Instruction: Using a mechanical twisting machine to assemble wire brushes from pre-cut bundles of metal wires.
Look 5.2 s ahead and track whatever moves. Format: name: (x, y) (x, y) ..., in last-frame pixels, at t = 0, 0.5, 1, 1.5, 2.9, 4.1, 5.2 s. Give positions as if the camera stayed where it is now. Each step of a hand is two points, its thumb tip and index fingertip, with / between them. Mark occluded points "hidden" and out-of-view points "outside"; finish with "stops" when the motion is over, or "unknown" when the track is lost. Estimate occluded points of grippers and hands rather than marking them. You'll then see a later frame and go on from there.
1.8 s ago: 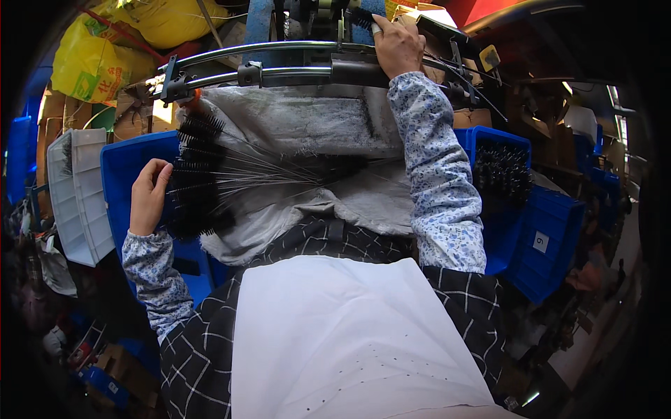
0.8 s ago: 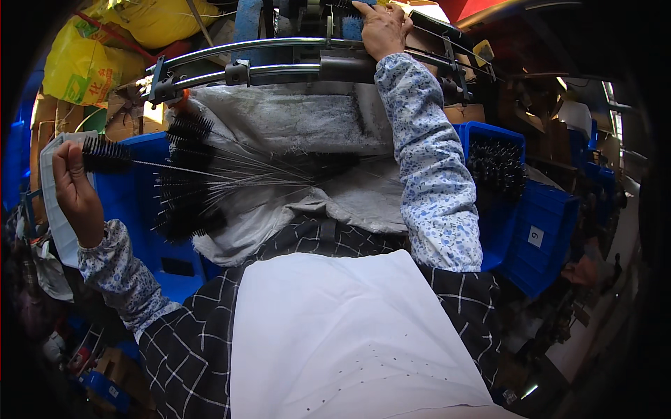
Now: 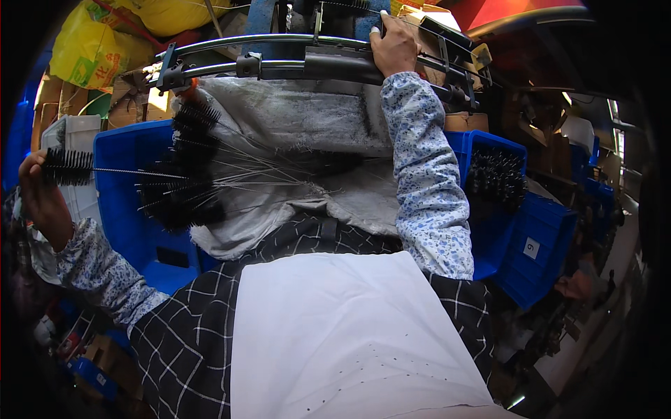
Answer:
black bristle wire brush: (351, 6) (313, 4) (382, 11) (333, 150) hidden hidden hidden
black bristle wire brush: (75, 168) (106, 137) (61, 133) (267, 112) (376, 11) (355, 6) hidden
black bristle wire brush: hidden hidden hidden hidden (157, 131) (84, 158) (373, 19)
machine sliding carriage with dark sleeve: (341, 65) (297, 66) (379, 72) (363, 70) (360, 70) (348, 66) (366, 71)
left hand: (36, 168)/(42, 153) (58, 116)/(63, 104) (32, 156)/(28, 139) (208, 94)/(219, 101) (115, 118)/(124, 115) (44, 167)/(48, 152) (176, 133)/(170, 128)
right hand: (373, 28)/(383, 11) (338, 20)/(347, 6) (422, 25)/(429, 18) (354, 103)/(338, 90) (394, 32)/(405, 17) (380, 30)/(389, 15) (384, 29)/(387, 19)

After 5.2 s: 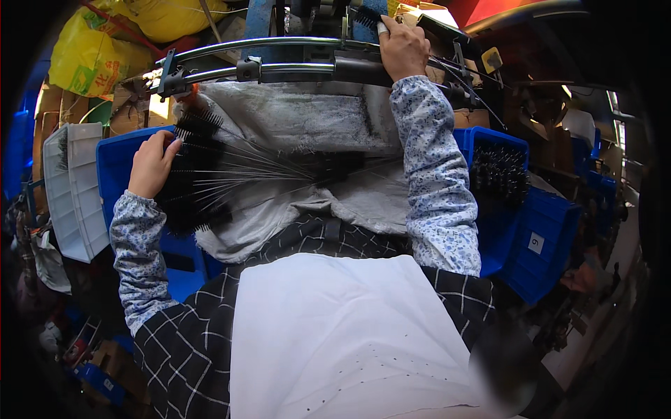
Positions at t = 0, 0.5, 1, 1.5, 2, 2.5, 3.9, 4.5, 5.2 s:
black bristle wire brush: (369, 18) (363, 13) (368, 7) (343, 6) (310, 5) (369, 13) hidden hidden hidden
black bristle wire brush: hidden (193, 134) (71, 155) (61, 179) (74, 155) (88, 139) (361, 14) (371, 12) (318, 6)
black bristle wire brush: hidden hidden hidden hidden hidden hidden (145, 162) (82, 180) (93, 176)
machine sliding carriage with dark sleeve: (365, 70) (365, 70) (364, 70) (336, 65) (295, 68) (364, 68) (359, 70) (360, 69) (307, 67)
left hand: (178, 139)/(171, 134) (175, 136)/(171, 139) (38, 172)/(41, 159) (41, 190)/(29, 183) (53, 163)/(37, 154) (69, 146)/(53, 139) (112, 157)/(118, 160) (40, 192)/(44, 175) (47, 188)/(54, 172)
right hand: (380, 27)/(383, 17) (374, 21)/(374, 8) (393, 34)/(404, 17) (367, 27)/(376, 10) (337, 21)/(345, 7) (397, 23)/(398, 18) (373, 19)/(372, 9) (392, 33)/(402, 17) (342, 23)/(352, 7)

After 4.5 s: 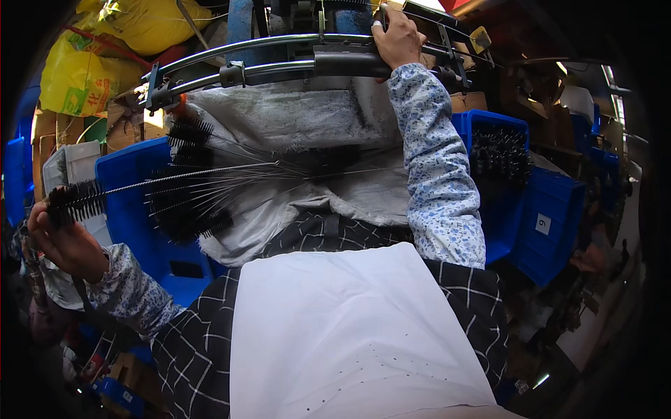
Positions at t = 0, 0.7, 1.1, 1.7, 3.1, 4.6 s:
black bristle wire brush: (354, 4) (300, 4) (323, 3) (382, 35) hidden hidden
black bristle wire brush: (82, 200) (92, 196) (108, 176) (189, 115) (348, 6) (349, 2)
black bristle wire brush: hidden hidden hidden hidden (134, 159) (73, 196)
machine sliding carriage with dark sleeve: (349, 63) (295, 66) (318, 63) (354, 64) stops
left hand: (43, 217)/(45, 200) (49, 213)/(54, 196) (59, 190)/(66, 173) (126, 108)/(139, 96) (101, 158)/(107, 152) (53, 199)/(40, 197)
right hand: (377, 23)/(387, 6) (326, 19)/(335, 1) (350, 18)/(357, 3) (430, 57)/(425, 46) (366, 14)/outside (377, 21)/(381, 8)

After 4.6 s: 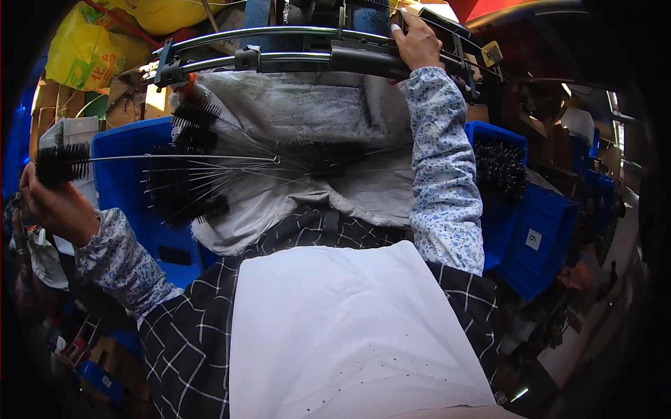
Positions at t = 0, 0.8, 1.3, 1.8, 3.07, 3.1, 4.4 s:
black bristle wire brush: (68, 163) (291, 96) (367, 7) (364, 3) outside outside hidden
black bristle wire brush: hidden hidden hidden (181, 138) (99, 122) (103, 120) (342, 32)
machine sliding carriage with dark sleeve: (367, 60) (368, 61) (368, 61) (368, 61) (299, 59) (300, 59) (364, 64)
left hand: (48, 165)/(35, 161) (246, 90)/(256, 87) (186, 120)/(171, 108) (157, 145)/(157, 132) (53, 132)/(61, 120) (59, 124)/(68, 112) (191, 89)/(201, 83)
right hand: (396, 25)/(402, 12) (310, 108)/(302, 99) (378, 16)/(379, 4) (386, 12)/(375, 1) (341, 15)/outside (340, 15)/outside (357, 44)/(357, 34)

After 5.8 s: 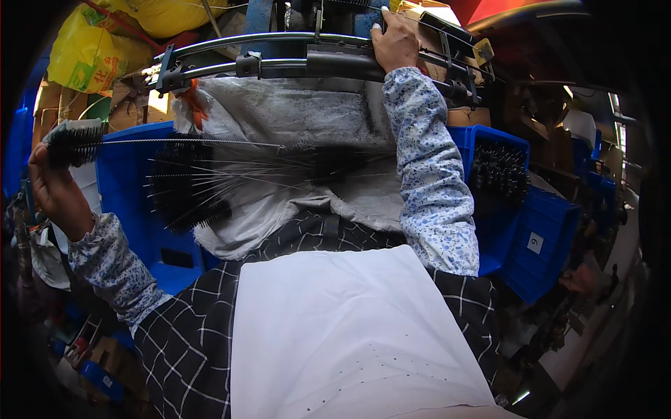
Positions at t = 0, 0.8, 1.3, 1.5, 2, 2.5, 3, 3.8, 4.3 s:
black bristle wire brush: (354, 4) (353, 5) (389, 10) (370, 86) hidden hidden hidden hidden hidden
black bristle wire brush: (80, 144) (87, 139) (168, 81) (235, 64) (375, 16) (366, 10) (364, 7) (347, 3) (313, 4)
black bristle wire brush: hidden hidden hidden hidden hidden (167, 178) (76, 188) (77, 194) (81, 180)
machine sliding carriage with dark sleeve: (343, 62) (342, 61) (371, 68) (371, 68) (371, 68) (371, 68) (371, 68) (338, 61) (299, 64)
left hand: (41, 156)/(48, 139) (49, 149)/(57, 134) (115, 82)/(129, 69) (183, 53)/(199, 54) (151, 166)/(145, 162) (142, 170)/(142, 176) (37, 209)/(42, 192) (38, 216)/(42, 198) (41, 198)/(45, 181)
right hand: (375, 25)/(386, 8) (375, 24)/(384, 9) (434, 30)/(428, 22) (431, 96)/(424, 71) (385, 28)/(391, 13) (380, 20)/(377, 10) (382, 15)/(374, 1) (370, 22)/(380, 7) (337, 18)/(348, 2)

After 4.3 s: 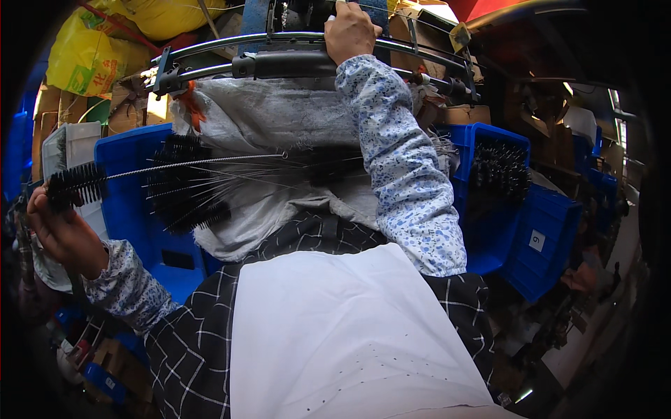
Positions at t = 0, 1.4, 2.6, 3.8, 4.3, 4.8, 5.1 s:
black bristle wire brush: (81, 184) (360, 17) (369, 3) (329, 1) (375, 4) hidden hidden
black bristle wire brush: hidden hidden (79, 177) (75, 181) (128, 130) (261, 133) (367, 14)
machine sliding carriage with dark sleeve: (296, 64) (360, 66) (365, 65) (321, 63) (368, 66) stops
left hand: (41, 202)/(45, 185) (155, 129)/(152, 121) (38, 195)/(44, 181) (36, 199)/(42, 186) (77, 137)/(86, 123) (222, 126)/(225, 121) (144, 194)/(140, 191)
right hand: (334, 17)/(344, 0) (375, 28)/(373, 16) (384, 17)/outside (357, 20)/(365, 5) (416, 18)/(414, 10) (285, 143)/(276, 130) (379, 21)/(381, 11)

